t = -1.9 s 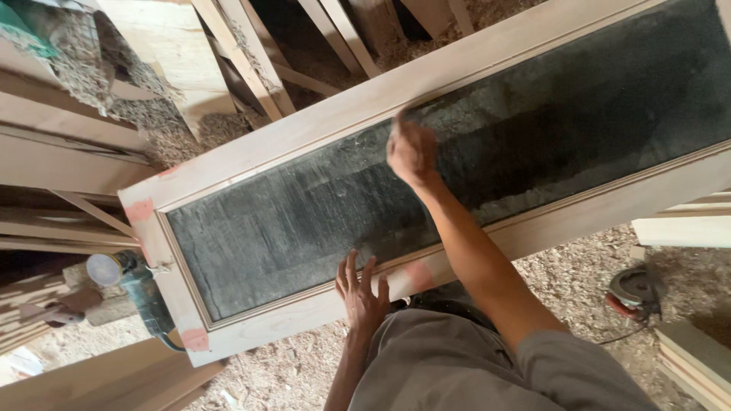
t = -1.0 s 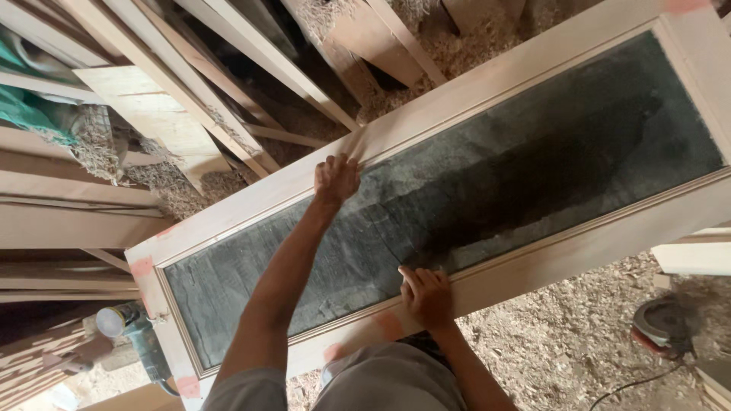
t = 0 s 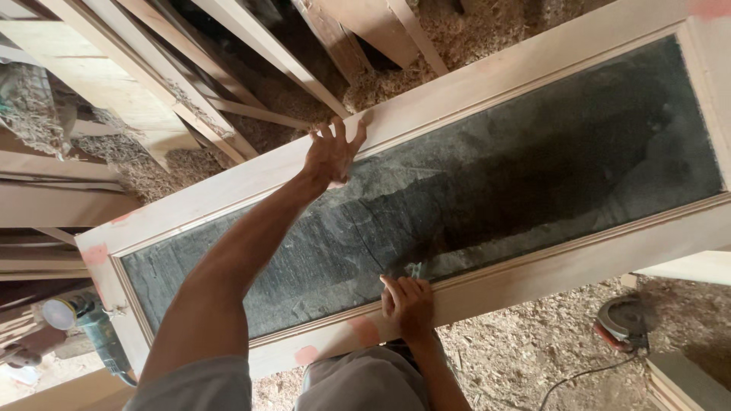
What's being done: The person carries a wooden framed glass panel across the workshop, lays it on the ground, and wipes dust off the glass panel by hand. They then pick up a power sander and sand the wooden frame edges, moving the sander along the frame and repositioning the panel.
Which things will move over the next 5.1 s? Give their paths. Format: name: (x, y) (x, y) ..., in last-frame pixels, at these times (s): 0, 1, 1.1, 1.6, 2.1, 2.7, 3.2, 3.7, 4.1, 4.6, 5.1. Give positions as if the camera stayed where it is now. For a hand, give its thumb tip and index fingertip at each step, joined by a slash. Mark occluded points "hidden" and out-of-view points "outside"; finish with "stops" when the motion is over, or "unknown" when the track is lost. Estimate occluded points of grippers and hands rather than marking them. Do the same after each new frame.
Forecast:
left hand: (348, 183)/(360, 121) (348, 263)/(335, 241) (354, 266)/(337, 244) (355, 262)/(335, 239) (357, 261)/(339, 238) (367, 258)/(351, 236) stops
right hand: (387, 288)/(383, 276) (372, 198)/(368, 182) (359, 173)/(353, 149) (342, 168)/(338, 132) (354, 160)/(339, 123) (351, 167)/(324, 117) (351, 170)/(322, 120) (349, 169)/(317, 119) (349, 170)/(323, 121) (342, 171)/(324, 123) (349, 165)/(344, 158)

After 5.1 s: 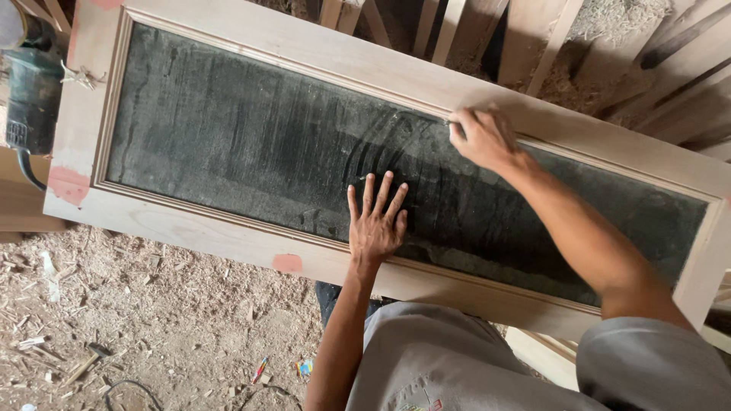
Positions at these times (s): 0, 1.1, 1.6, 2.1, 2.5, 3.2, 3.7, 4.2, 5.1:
left hand: (404, 211)/(403, 183) (402, 210)/(402, 183) (401, 210)/(401, 183) (402, 212)/(402, 184) (403, 210)/(403, 182) (323, 240)/(300, 220) (323, 240)/(298, 217) (324, 242)/(297, 218) (317, 241)/(253, 229)
right hand: (449, 123)/(450, 114) (456, 136)/(454, 130) (453, 121)/(456, 106) (450, 120)/(450, 96) (470, 119)/(462, 121) (386, 248)/(371, 227) (378, 259)/(373, 247) (378, 250)/(369, 250) (369, 252)/(371, 255)

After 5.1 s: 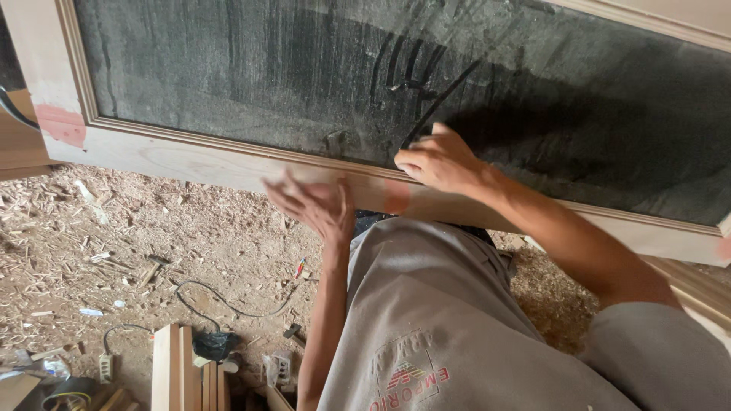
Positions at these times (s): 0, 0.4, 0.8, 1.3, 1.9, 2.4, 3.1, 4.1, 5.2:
left hand: (345, 158)/(271, 151) (369, 145)/(269, 155) (380, 149)/(277, 151) (379, 148)/(279, 146) (379, 147)/(275, 146) (379, 146)/(276, 145) (372, 158)/(285, 156) (350, 187)/(289, 183) (253, 183)/(187, 175)
right hand: (402, 164)/(405, 167) (406, 169)/(410, 172) (413, 182)/(406, 175) (413, 183)/(402, 173) (409, 175)/(403, 169) (409, 173)/(398, 168) (438, 178)/(433, 169) (406, 204)/(387, 179) (430, 206)/(427, 195)

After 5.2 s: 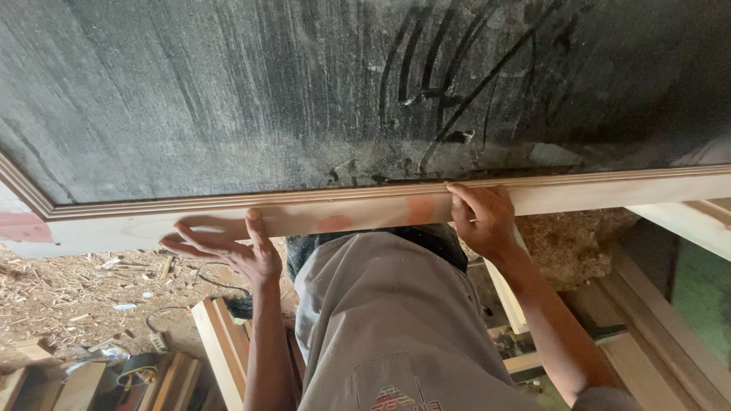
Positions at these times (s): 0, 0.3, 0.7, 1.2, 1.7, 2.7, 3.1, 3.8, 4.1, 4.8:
left hand: (250, 210)/(173, 225) (250, 208)/(169, 220) (251, 208)/(170, 221) (259, 212)/(181, 225) (263, 208)/(176, 223) (259, 203)/(169, 216) (257, 201)/(168, 215) (227, 184)/(128, 214) (225, 181)/(125, 211) (212, 177)/(112, 207)
right hand: (456, 197)/(452, 185) (442, 189)/(448, 181) (440, 185)/(448, 176) (445, 181)/(451, 177) (285, 187)/(281, 179) (296, 168)/(255, 175) (277, 169)/(248, 171) (241, 180)/(252, 170) (231, 179)/(241, 169) (214, 179)/(226, 168)

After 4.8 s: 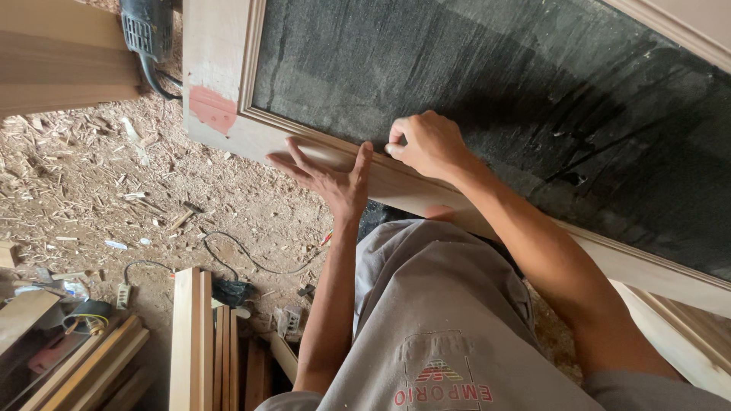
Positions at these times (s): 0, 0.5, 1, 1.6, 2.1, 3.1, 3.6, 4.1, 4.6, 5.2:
teal corded disc sander: (145, 23) (145, 23) (145, 23) (145, 23) (145, 23) outside (124, 63) (230, 283) (279, 285) (392, 169)
left hand: (371, 144)/(281, 135) (371, 138)/(274, 128) (376, 130)/(270, 116) (415, 182)/(389, 130) (441, 182)/(430, 136) outside (201, 112)/(161, 78) (299, 258)/(242, 216) (344, 241)/(320, 187) (398, 168)/(399, 143)
right hand: (382, 144)/(389, 140) (373, 151)/(371, 140) (380, 151)/(377, 138) (459, 166)/(457, 151) (506, 181)/(502, 155) (415, 150)/(418, 136) (395, 105)/(407, 82) (297, 180)/(281, 157) (264, 156)/(240, 158) (414, 41)/(415, 2)

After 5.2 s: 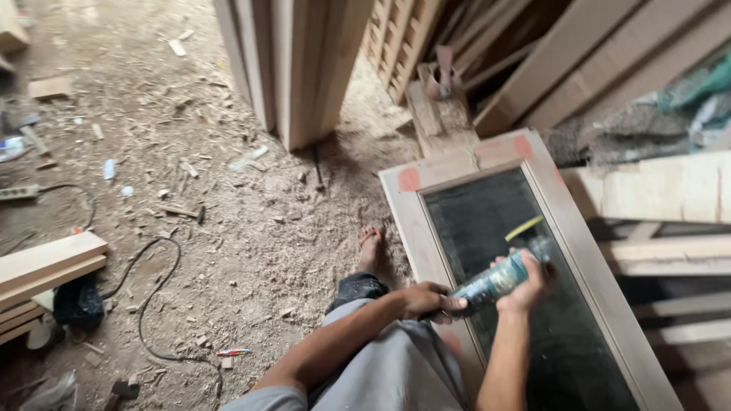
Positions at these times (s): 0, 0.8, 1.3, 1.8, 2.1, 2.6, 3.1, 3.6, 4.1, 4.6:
teal corded disc sander: (496, 280) (451, 219) (413, 183) (475, 157) (461, 163) (436, 169) (499, 153) (538, 139) (533, 144) (458, 164)
left hand: (463, 303)/(457, 302) (442, 277)/(446, 265) (418, 252)/(397, 241) (435, 254)/(410, 240) (434, 254)/(411, 235) (434, 255)/(411, 235) (437, 252)/(393, 241) (442, 261)/(389, 247) (437, 265)/(389, 245) (430, 258)/(407, 243)
right hand: (530, 253)/(531, 248) (458, 181)/(472, 175) (391, 197)/(393, 166) (450, 169)/(459, 139) (434, 177)/(446, 145) (409, 183)/(412, 151) (471, 167)/(482, 133) (506, 154)/(525, 123) (499, 162)/(517, 130) (428, 182)/(428, 145)

